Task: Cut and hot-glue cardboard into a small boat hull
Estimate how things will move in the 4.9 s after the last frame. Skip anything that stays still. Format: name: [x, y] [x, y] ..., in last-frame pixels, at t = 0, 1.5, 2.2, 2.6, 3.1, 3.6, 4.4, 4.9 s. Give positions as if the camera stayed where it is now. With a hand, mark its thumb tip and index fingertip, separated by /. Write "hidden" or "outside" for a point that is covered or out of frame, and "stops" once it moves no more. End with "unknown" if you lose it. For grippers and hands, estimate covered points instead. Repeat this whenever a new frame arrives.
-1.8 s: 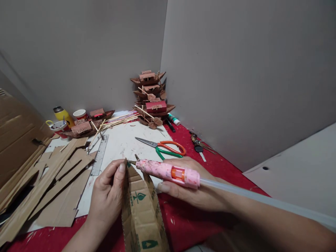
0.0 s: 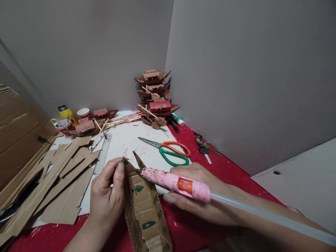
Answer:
cardboard boat hull: [146, 213] [143, 213] [147, 226] [147, 227] [151, 228] [156, 228] [157, 237] [150, 235]
left hand: [122, 167]/[126, 162] [117, 163]/[120, 159] [127, 167]/[131, 166] [130, 171]/[134, 171] [132, 174]/[136, 172] [133, 173]/[135, 174] [136, 174]/[140, 178] [133, 172]/[137, 174]

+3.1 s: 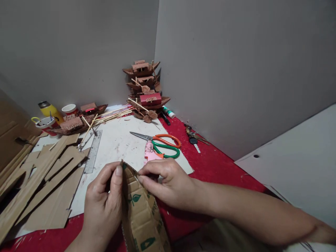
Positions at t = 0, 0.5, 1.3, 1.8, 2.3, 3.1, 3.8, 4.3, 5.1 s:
cardboard boat hull: [143, 223] [148, 222] [149, 231] [143, 229] [146, 225] [149, 225] [152, 221] [152, 227] [156, 221]
left hand: [122, 170]/[126, 168] [124, 169]/[126, 170] [126, 170]/[132, 173] [123, 168]/[127, 169] [128, 173]/[131, 176] [130, 170]/[131, 173] [125, 164]/[131, 163] [125, 168]/[133, 167] [124, 163]/[124, 154]
right hand: [141, 177]/[140, 185] [143, 176]/[148, 187] [141, 180]/[145, 191] [139, 181]/[137, 182] [142, 177]/[136, 177] [141, 176]/[137, 181] [141, 175]/[137, 180] [141, 178]/[138, 182] [143, 172]/[139, 178]

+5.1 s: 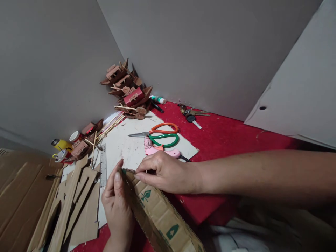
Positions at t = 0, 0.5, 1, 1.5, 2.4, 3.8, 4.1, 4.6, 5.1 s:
cardboard boat hull: [162, 217] [166, 215] [168, 213] [171, 212] [165, 202] [164, 204] [164, 204] stops
left hand: [119, 173]/[121, 163] [120, 173]/[123, 168] [122, 177]/[125, 171] [127, 176]/[129, 169] [133, 171]/[130, 164] [131, 171]/[136, 169] [124, 171]/[130, 166] [125, 170]/[127, 163] [122, 170]/[123, 163]
right hand: [138, 175]/[137, 182] [138, 174]/[141, 183] [141, 180]/[150, 186] [143, 182]/[152, 184] [147, 166]/[148, 172] [145, 170]/[130, 166] [144, 171]/[128, 165] [146, 172]/[129, 166] [143, 171]/[128, 166]

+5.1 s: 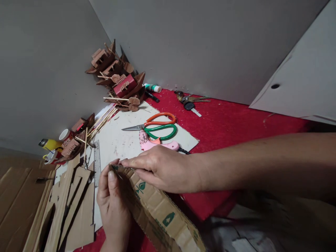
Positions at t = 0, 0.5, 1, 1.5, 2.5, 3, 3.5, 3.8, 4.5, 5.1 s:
cardboard boat hull: [160, 209] [159, 211] [149, 221] [137, 215] outside [90, 242] [129, 220] [133, 223] stops
pink hot glue gun: [152, 144] [152, 144] [152, 144] [149, 151] [151, 146] [140, 145] [156, 163] [153, 167] [149, 170] [149, 176]
left hand: [112, 172]/[115, 163] [112, 174]/[116, 167] [109, 175]/[116, 167] [95, 170]/[104, 161] [58, 186]/[79, 184] [74, 184]/[90, 180] [94, 174]/[104, 168] [102, 172]/[110, 168] [105, 173]/[112, 169] [100, 174]/[107, 170]
right hand: [136, 171]/[120, 166] [132, 177]/[116, 172] [126, 173]/[122, 171] [127, 149]/[138, 155] [152, 150]/[147, 145] [126, 162]/[141, 169] [130, 193]/[134, 178] [135, 190]/[146, 179] [132, 191]/[146, 179] [135, 195]/[149, 182]

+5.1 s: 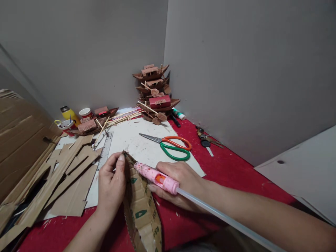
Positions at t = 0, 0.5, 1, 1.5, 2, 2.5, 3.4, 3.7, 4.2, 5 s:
cardboard boat hull: [141, 209] [136, 203] [135, 208] [153, 212] [161, 205] [162, 207] [164, 205] [166, 205] [165, 207] [162, 208]
pink hot glue gun: [159, 179] [164, 175] [164, 145] [168, 148] stops
left hand: [125, 156]/[128, 157] [116, 153]/[119, 153] [112, 153]/[114, 151] [134, 162]/[135, 158] [145, 167]/[145, 168] [145, 168]/[147, 171] [137, 162]/[141, 160] stops
right hand: [149, 187]/[162, 183] [152, 183]/[160, 179] [163, 151]/[168, 144] [148, 176]/[150, 180] [156, 168]/[162, 176] [154, 170]/[157, 178] [154, 167]/[145, 156] [155, 169]/[145, 158] [155, 169]/[143, 157] [152, 173]/[146, 164]

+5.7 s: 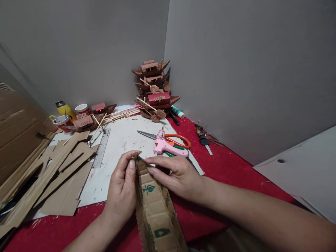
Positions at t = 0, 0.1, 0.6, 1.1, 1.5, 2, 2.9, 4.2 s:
cardboard boat hull: [157, 213] [156, 212] [154, 210] [154, 211] [157, 207] [159, 209] [158, 210] [162, 218]
left hand: [135, 161]/[140, 156] [135, 161]/[141, 155] [129, 159]/[135, 154] [133, 160]/[137, 155] [143, 167]/[144, 167] [145, 168]/[147, 167] [147, 169]/[149, 165] [148, 169]/[146, 171]
right hand: [151, 169]/[141, 165] [150, 170]/[141, 166] [148, 179]/[143, 165] [150, 174]/[149, 181] [149, 171]/[144, 167] [152, 170]/[151, 176] [148, 173]/[149, 170] [150, 176]/[156, 183]

